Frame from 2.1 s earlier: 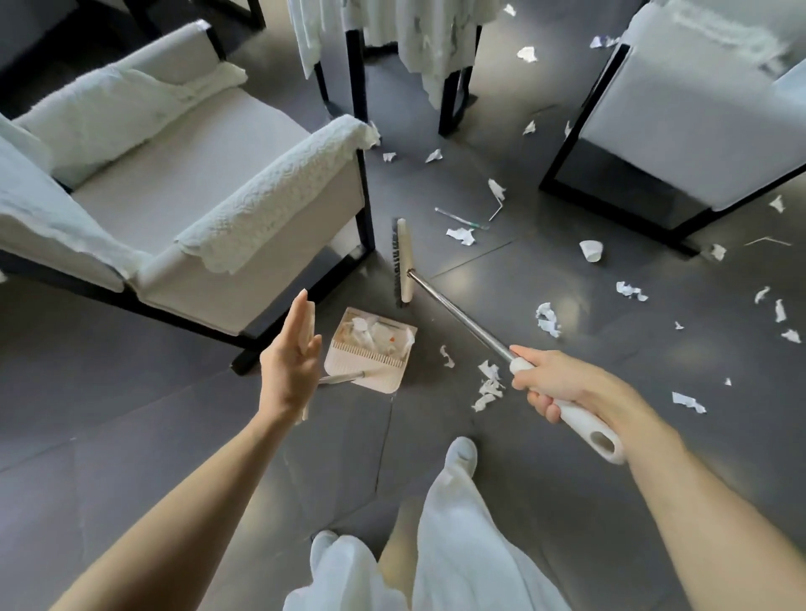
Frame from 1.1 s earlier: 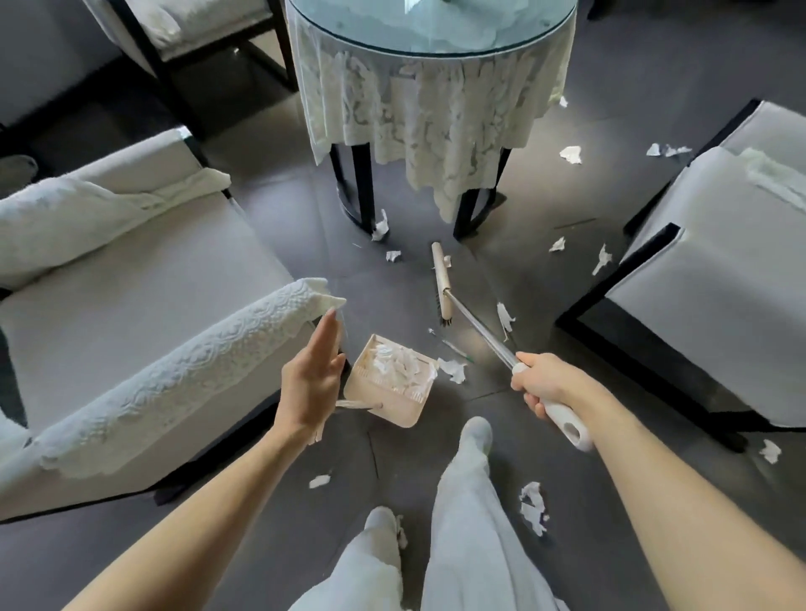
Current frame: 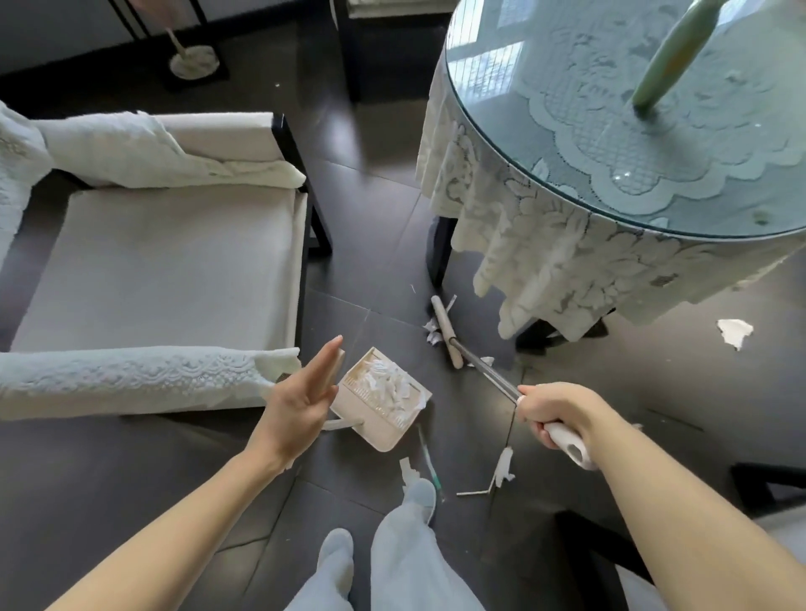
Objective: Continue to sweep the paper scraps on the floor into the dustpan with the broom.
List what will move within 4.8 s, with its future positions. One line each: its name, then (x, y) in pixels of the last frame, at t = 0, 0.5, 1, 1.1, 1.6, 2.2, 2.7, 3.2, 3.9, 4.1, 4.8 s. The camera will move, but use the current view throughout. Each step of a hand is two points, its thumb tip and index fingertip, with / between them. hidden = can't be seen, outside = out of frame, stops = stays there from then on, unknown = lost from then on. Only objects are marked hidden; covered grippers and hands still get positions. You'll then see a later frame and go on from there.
broom with metal pole and white grip: (489, 372) (468, 317) (439, 339) (442, 357) (422, 524) (504, 472) outside outside outside outside outside
beige long-handled dustpan: (380, 401) (369, 407) (342, 409) (333, 425) (275, 580) (319, 598) outside outside outside outside outside
green and white toothbrush: (429, 464) (429, 464) (429, 464) (429, 464) (429, 464) (429, 464) (429, 464) (429, 464) (429, 464) outside outside
bent white straw: (479, 493) (479, 493) (479, 493) (479, 493) (479, 493) (479, 493) (479, 493) (479, 493) (439, 520) (387, 533) hidden
long white paper scrap: (504, 466) (504, 466) (504, 466) (504, 466) (504, 466) (504, 466) (504, 466) (504, 466) (463, 540) (404, 577) outside
twisted white paper scrap: (435, 322) (409, 343) (409, 343) (409, 343) (337, 505) (377, 541) hidden hidden hidden hidden hidden
small white paper scrap: (435, 338) (404, 370) (404, 370) (404, 370) (404, 370) (404, 370) (404, 370) (404, 370) (404, 370) (404, 370) hidden
triangular white paper scrap: (485, 362) (485, 362) (485, 362) (485, 362) (485, 362) (477, 379) (393, 470) outside outside outside hidden
left hand: (332, 395)/(340, 337) (308, 405)/(313, 342) (296, 430)/(287, 376) (290, 443)/(285, 387) (238, 539)/(235, 486) (246, 589)/(245, 532) outside outside outside outside outside
right hand: (528, 414)/(512, 391) (511, 366)/(500, 337) (483, 377)/(471, 353) (492, 403)/(475, 371) outside/(465, 548) (548, 565)/(537, 520) outside outside outside outside outside

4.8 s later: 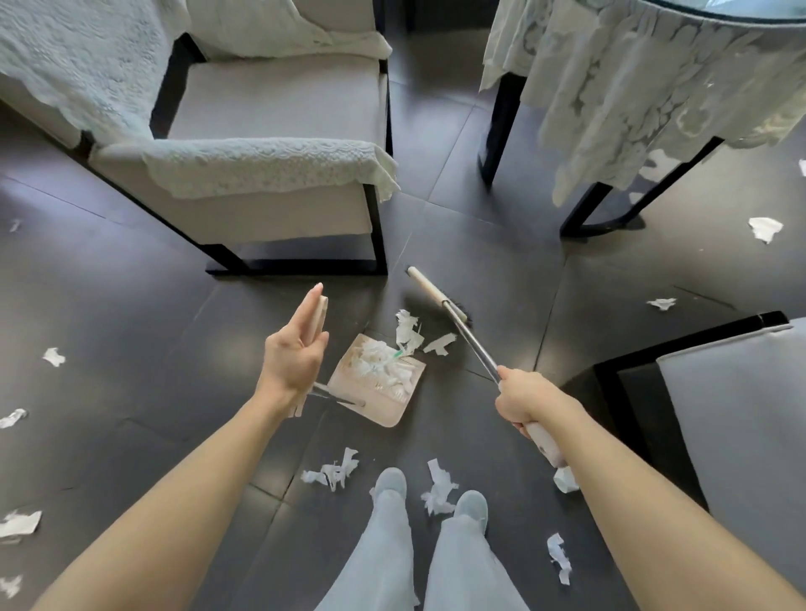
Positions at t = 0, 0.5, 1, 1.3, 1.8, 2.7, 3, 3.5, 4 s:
broom with metal pole and white grip: (477, 348) (408, 401) (413, 561) outside outside outside outside outside outside
beige long-handled dustpan: (377, 380) (354, 388) (322, 552) outside outside outside outside outside outside
ragged white paper scrap: (332, 471) (332, 471) (332, 471) (332, 471) (332, 471) (332, 471) (332, 471) (332, 471) (269, 499)
left hand: (323, 340)/(319, 286) (304, 329)/(305, 277) (242, 541)/(234, 485) outside outside outside outside outside outside
right hand: (514, 402)/(499, 381) (460, 460)/(441, 419) outside/(458, 574) outside outside outside outside outside outside

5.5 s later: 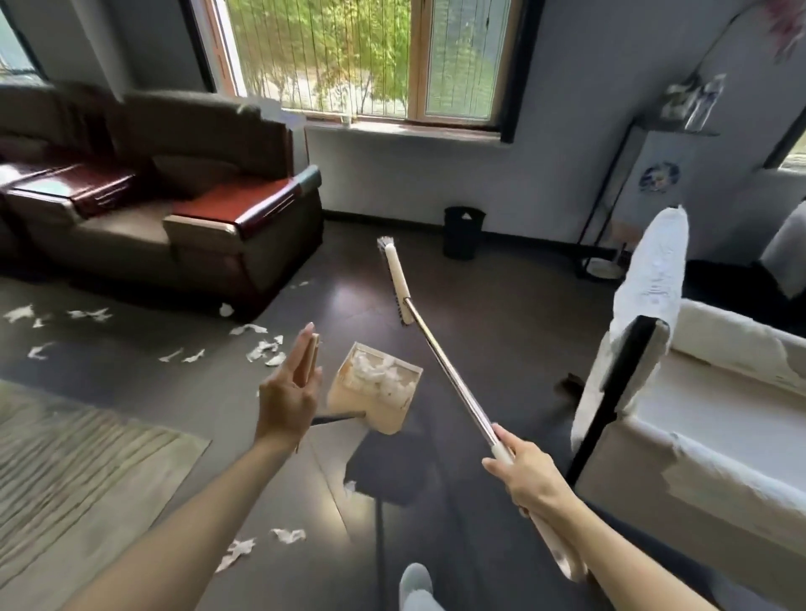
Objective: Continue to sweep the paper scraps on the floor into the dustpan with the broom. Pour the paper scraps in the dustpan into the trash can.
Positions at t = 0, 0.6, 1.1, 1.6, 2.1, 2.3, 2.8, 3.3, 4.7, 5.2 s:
broom with metal pole and white grip: (452, 373) (400, 184) (420, 143) (440, 123) (458, 116) (469, 114) (482, 105) (479, 111) (474, 128) (457, 126)
beige long-handled dustpan: (374, 388) (367, 200) (387, 147) (409, 120) (428, 107) (432, 108) (447, 124) (447, 117) (447, 127) (419, 106)
left hand: (319, 365)/(309, 324) (339, 185)/(333, 160) (367, 132)/(366, 113) (401, 107)/(403, 89) (428, 113)/(440, 102) (436, 119)/(447, 119) (441, 150)/(454, 144) (444, 146)/(458, 137) (435, 147)/(445, 149) (442, 87)/(449, 66)
right hand: (486, 457)/(486, 416) (407, 215)/(417, 208) (419, 164)/(431, 161) (432, 139)/(446, 139) (444, 132)/(457, 133) (455, 128)/(469, 130) (468, 119)/(482, 121) (464, 125)/(478, 128) (460, 139)/(473, 144) (441, 138)/(456, 143)

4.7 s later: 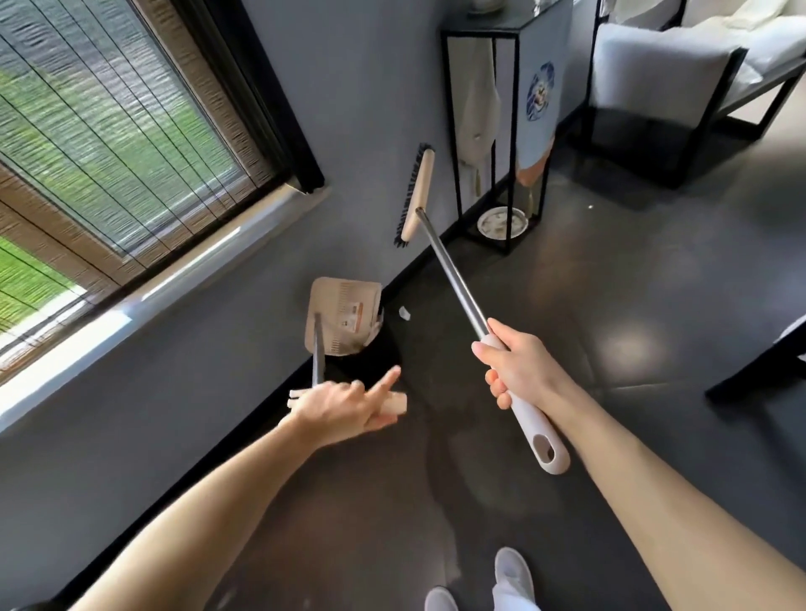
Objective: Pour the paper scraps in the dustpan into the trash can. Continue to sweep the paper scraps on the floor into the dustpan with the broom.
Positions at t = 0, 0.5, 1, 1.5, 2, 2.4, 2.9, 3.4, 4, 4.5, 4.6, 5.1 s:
broom with metal pole and white grip: (453, 277) (445, 328) outside hidden hidden hidden hidden hidden outside outside outside outside
beige long-handled dustpan: (343, 316) (283, 407) outside outside hidden hidden hidden hidden outside outside outside outside
left hand: (398, 404)/(394, 365) (310, 283)/(258, 192) (529, 553)/(542, 476) unknown
right hand: (475, 342)/(487, 314) (463, 410)/(483, 367) outside unknown

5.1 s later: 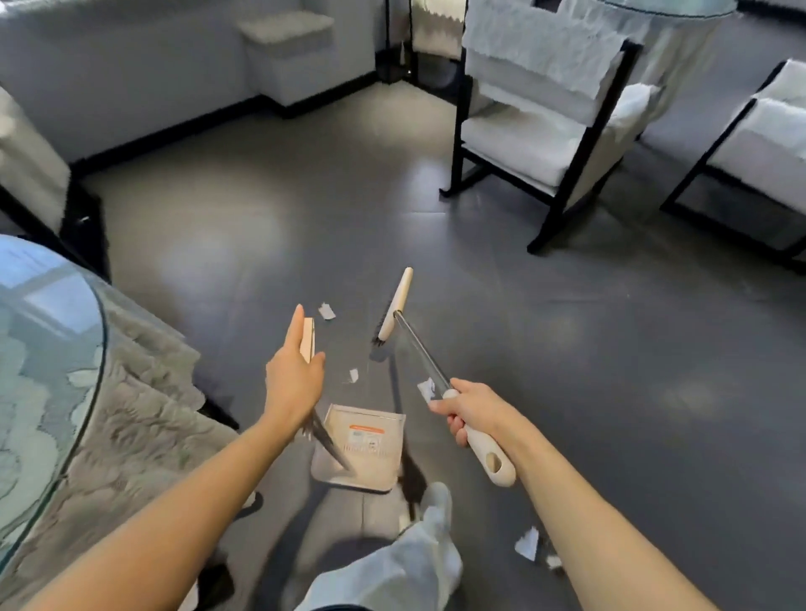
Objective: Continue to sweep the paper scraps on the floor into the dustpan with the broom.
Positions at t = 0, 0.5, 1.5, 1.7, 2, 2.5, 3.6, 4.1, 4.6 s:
broom with metal pole and white grip: (423, 354) (433, 252) (401, 214) (417, 228) (473, 250) (507, 271) (559, 323) (609, 380) (668, 469)
beige long-handled dustpan: (359, 447) (427, 320) (414, 227) (444, 236) (511, 264) (568, 330) (628, 397) (666, 430) outside
left hand: (323, 351)/(299, 301) (367, 282)/(332, 251) (388, 250)/(355, 242) (429, 262)/(397, 256) (512, 296)/(485, 296) (578, 379)/(551, 384) (610, 439)/(581, 439) (645, 480)/(617, 482) outside
right hand: (433, 402)/(451, 376) (468, 269)/(454, 263) (437, 213)/(421, 220) (450, 218)/(437, 229) (501, 228)/(487, 248) (542, 257)/(539, 263) (596, 318)/(586, 321) (638, 362)/(638, 365) (725, 470)/(710, 472)

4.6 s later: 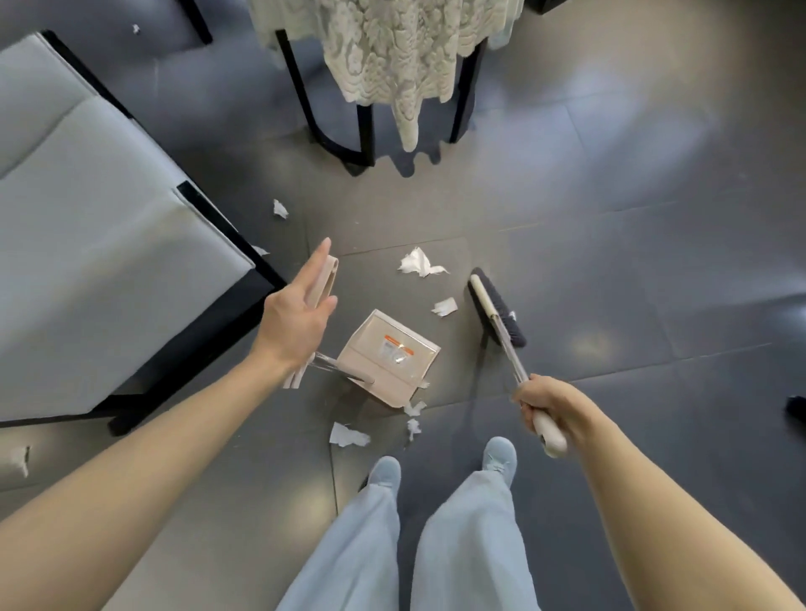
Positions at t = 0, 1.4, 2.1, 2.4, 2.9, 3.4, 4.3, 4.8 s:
broom with metal pole and white grip: (510, 353) (393, 461) outside outside outside outside outside outside
beige long-handled dustpan: (388, 359) (218, 501) outside outside outside outside outside outside
wide white paper scrap: (416, 262) (356, 363) outside outside (115, 592) outside outside outside
left hand: (334, 292)/(325, 235) (129, 448)/(118, 390) outside outside (58, 575)/(56, 516) outside outside outside
right hand: (526, 413)/(520, 408) (418, 529)/(413, 516) outside outside outside outside outside outside

